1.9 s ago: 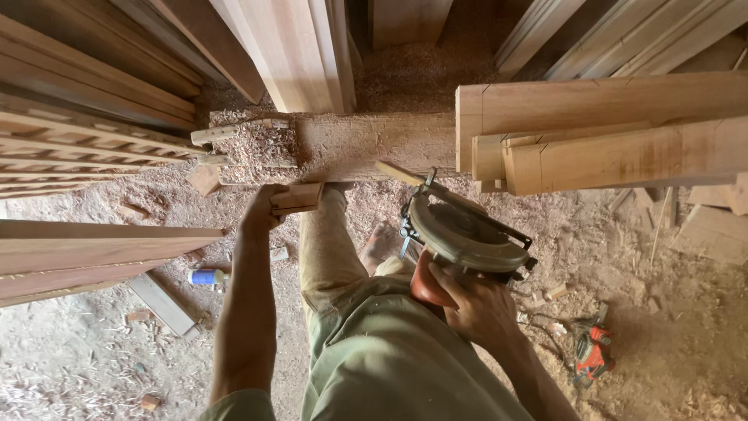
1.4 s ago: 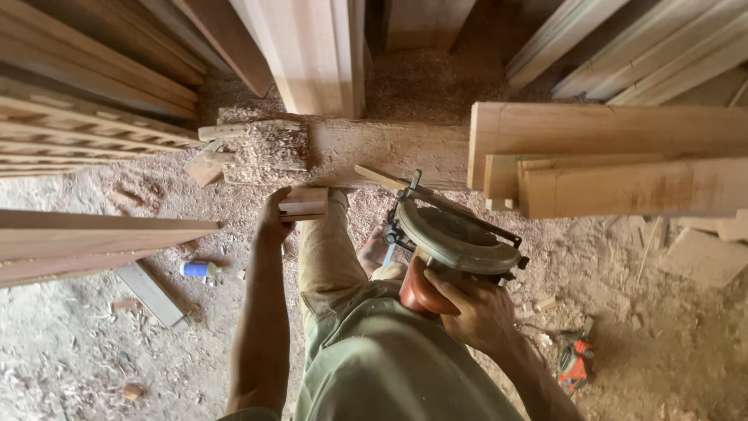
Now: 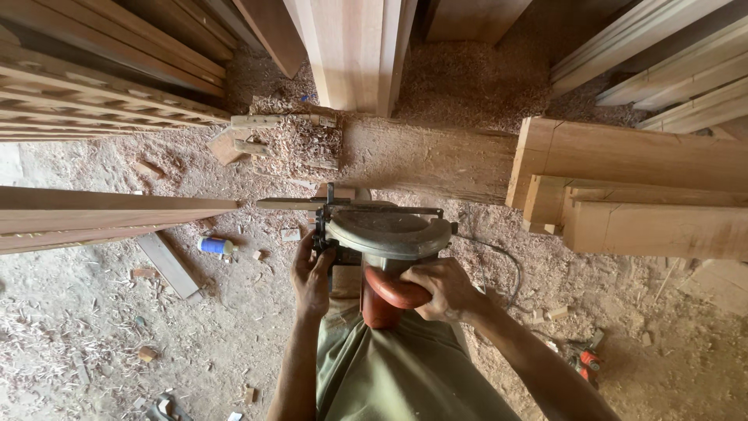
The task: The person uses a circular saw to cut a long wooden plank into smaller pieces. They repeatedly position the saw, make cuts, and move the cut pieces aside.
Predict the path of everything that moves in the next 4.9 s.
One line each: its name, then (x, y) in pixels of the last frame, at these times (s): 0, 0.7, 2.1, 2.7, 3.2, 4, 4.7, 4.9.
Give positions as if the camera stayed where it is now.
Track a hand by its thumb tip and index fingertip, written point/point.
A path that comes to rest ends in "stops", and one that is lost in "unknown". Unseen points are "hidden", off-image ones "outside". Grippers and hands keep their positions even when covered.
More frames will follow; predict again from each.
circular saw with red handle: (383, 243) (368, 241) (335, 241) (357, 265) (509, 286) (499, 277) (488, 268) (485, 271)
left hand: (329, 251)/(321, 230) (316, 250)/(306, 231) (279, 247)/(269, 227) (253, 266)/(248, 240) (318, 209)/(348, 204) (429, 253)/(424, 239) (417, 245)/(405, 240) (410, 252)/(411, 255)
right hand: (413, 294)/(405, 281) (401, 288)/(390, 278) (354, 289)/(350, 277) (363, 307)/(351, 296) (486, 331)/(474, 302) (493, 332)/(493, 311) (483, 326)/(485, 303) (482, 329)/(485, 306)

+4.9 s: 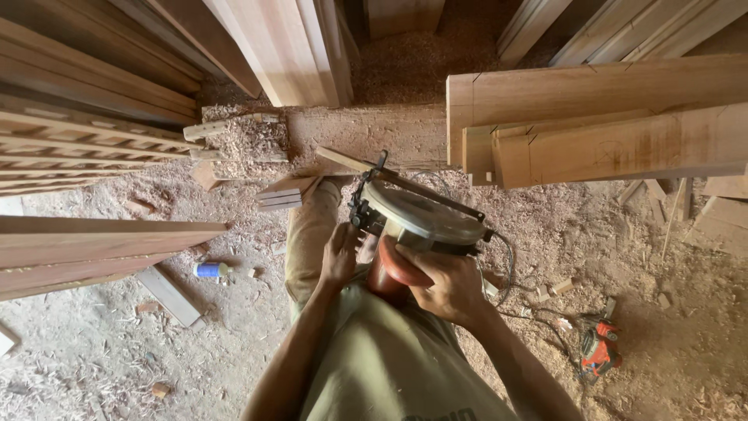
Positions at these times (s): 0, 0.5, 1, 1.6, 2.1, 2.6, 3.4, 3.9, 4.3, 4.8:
circular saw with red handle: (416, 226) (413, 225) (411, 226) (412, 225) (417, 224) (419, 226) (341, 217) (326, 219) (326, 225) (320, 227)
left hand: (353, 227)/(358, 231) (353, 230)/(356, 237) (351, 230)/(353, 233) (351, 229)/(354, 231) (361, 230)/(344, 223) (371, 221)/(356, 221) (292, 231)/(278, 213) (281, 236)/(272, 218) (278, 237)/(272, 221) (271, 240)/(263, 223)
right hand: (407, 273)/(400, 247) (404, 277)/(399, 249) (404, 280)/(396, 251) (402, 277)/(395, 251) (405, 276)/(398, 250) (406, 279)/(395, 252) (343, 259)/(329, 241) (341, 258)/(332, 247) (351, 267)/(335, 250) (352, 270)/(334, 253)

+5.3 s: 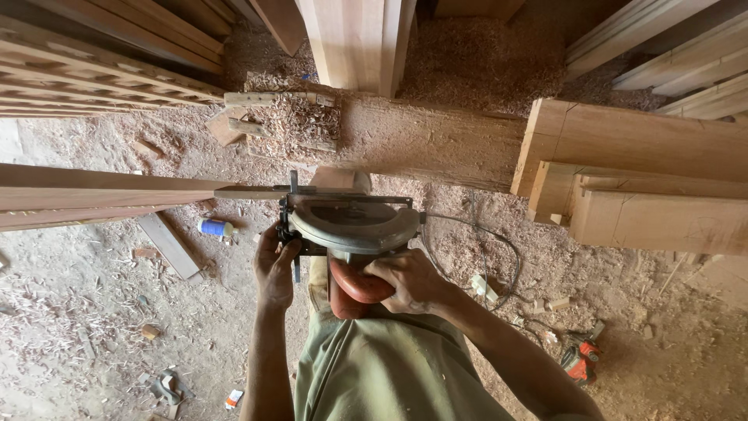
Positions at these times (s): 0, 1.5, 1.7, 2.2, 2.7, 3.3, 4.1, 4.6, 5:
circular saw with red handle: (351, 236) (393, 254) (481, 259) (500, 290) (525, 305) (525, 300) (447, 260) (397, 225) (393, 224)
long wooden plank with slotted end: (333, 181) (333, 181) (334, 185) (355, 194) (336, 185) (332, 179) (341, 181) stops
left hand: (296, 242)/(286, 222) (278, 229)/(301, 223) (337, 184)/(354, 180) (348, 196)/(351, 193) (324, 177)/(323, 167) (327, 181)/(332, 174) (337, 223)/(328, 204) stops
right hand: (379, 289)/(368, 273) (396, 296)/(383, 283) (470, 308)/(456, 285) (482, 335)/(470, 308) (498, 346)/(494, 319) (496, 346)/(490, 317) (456, 299)/(450, 282) (414, 269)/(410, 258) (410, 268)/(408, 263)

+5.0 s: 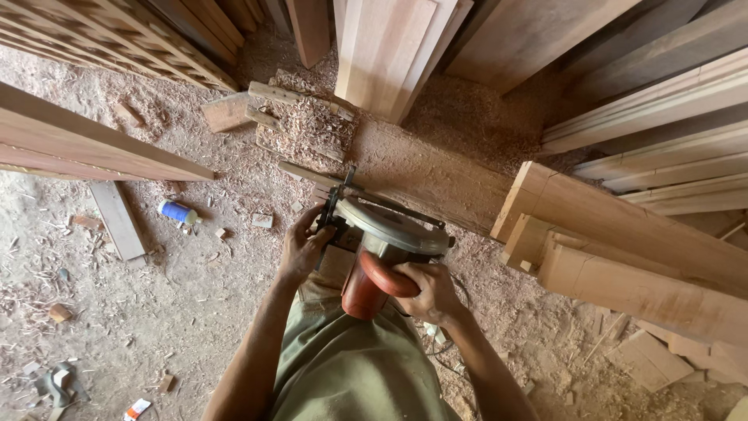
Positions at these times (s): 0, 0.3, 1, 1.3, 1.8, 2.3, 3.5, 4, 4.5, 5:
circular saw with red handle: (387, 237) (382, 238) (374, 233) (369, 231) (343, 226) (316, 218) (470, 322) (480, 320) (467, 295) (397, 241)
long wooden plank with slotted end: (326, 193) (326, 193) (326, 193) (326, 193) (326, 193) (326, 193) (337, 206) (356, 200) (344, 199) (356, 209)
left hand: (330, 229)/(325, 203) (326, 228)/(320, 205) (316, 227)/(313, 206) (311, 225)/(308, 205) (288, 222)/(280, 202) (260, 217)/(253, 199) (335, 197)/(347, 194) (342, 176)/(343, 185) (300, 185)/(311, 187) (338, 232)/(329, 207)
right hand: (395, 282)/(396, 277) (393, 282)/(392, 273) (381, 284)/(380, 271) (378, 282)/(377, 269) (360, 278)/(353, 259) (307, 257)/(304, 234) (445, 372)/(438, 336) (449, 370)/(444, 338) (446, 335)/(452, 314) (397, 285)/(399, 277)

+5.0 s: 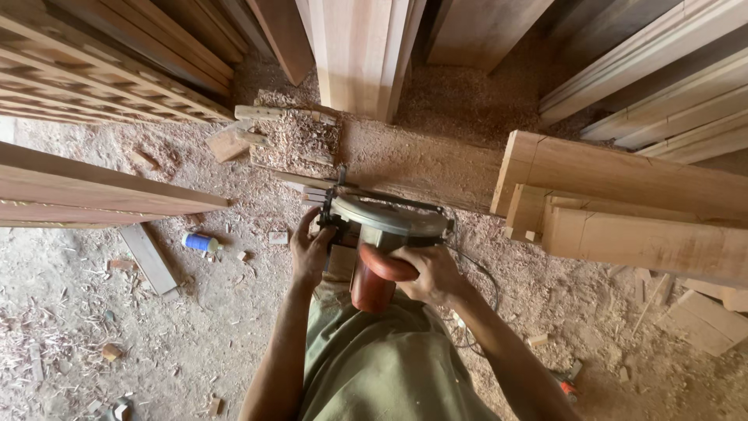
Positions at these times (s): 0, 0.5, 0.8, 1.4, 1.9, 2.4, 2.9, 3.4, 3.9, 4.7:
circular saw with red handle: (386, 229) (373, 223) (356, 221) (308, 220) (432, 250) (472, 298) (458, 288) (466, 295) (471, 301) (475, 288)
long wooden plank with slotted end: (316, 194) (316, 194) (316, 194) (316, 194) (316, 194) (324, 225) (113, 333) (166, 283) (320, 212) (338, 198)
left hand: (330, 230)/(319, 208) (318, 228)/(312, 208) (302, 227)/(294, 209) (257, 223)/(252, 207) (296, 206)/(319, 209) (308, 188)/(331, 183) (194, 283)/(182, 278) (222, 236)/(157, 237) (351, 192)/(298, 189) (365, 190)/(316, 182)
right hand: (388, 271)/(389, 262) (386, 267)/(386, 257) (370, 263)/(369, 255) (306, 260)/(295, 235) (420, 294)/(408, 274) (454, 346)/(438, 318) (449, 335)/(430, 310) (451, 341)/(435, 314) (456, 358)/(440, 326) (455, 347)/(440, 311)

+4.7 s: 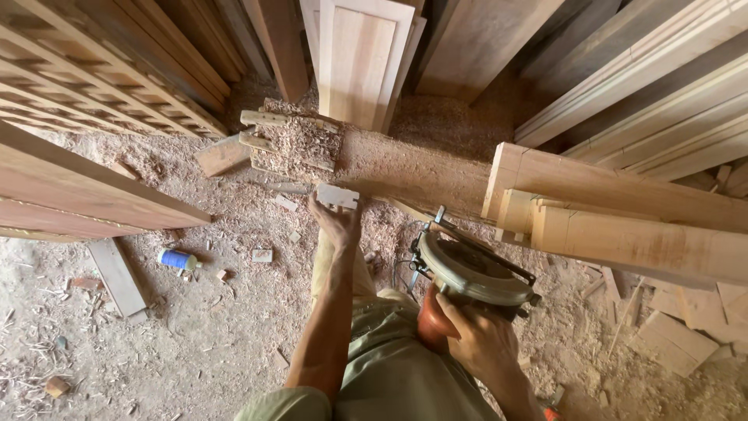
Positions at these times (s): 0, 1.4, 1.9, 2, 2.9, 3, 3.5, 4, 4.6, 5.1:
circular saw with red handle: (470, 271) (378, 208) (371, 205) (369, 205) (360, 203) (360, 203) (352, 202) (338, 199) (354, 176) (472, 250)
long wooden plank with slotted end: (338, 196) (308, 188) (308, 188) (308, 188) hidden hidden hidden hidden hidden (343, 182)
left hand: (360, 195)/(313, 188) (327, 214)/(315, 197) (320, 215)/(314, 197) (319, 214)/(313, 198) (309, 213)/(303, 198) (308, 212)/(300, 198) (300, 209)/(295, 197) (285, 207)/(281, 193) (278, 204)/(273, 185) (341, 170)/(341, 174)
right hand: (454, 331)/(438, 294) (386, 242)/(385, 229) (385, 236)/(386, 226) (384, 237)/(385, 227) (377, 235)/(373, 223) (378, 236)/(373, 225) (375, 238)/(367, 227) (359, 233)/(351, 220) (356, 220)/(344, 193) (454, 315)/(441, 270)

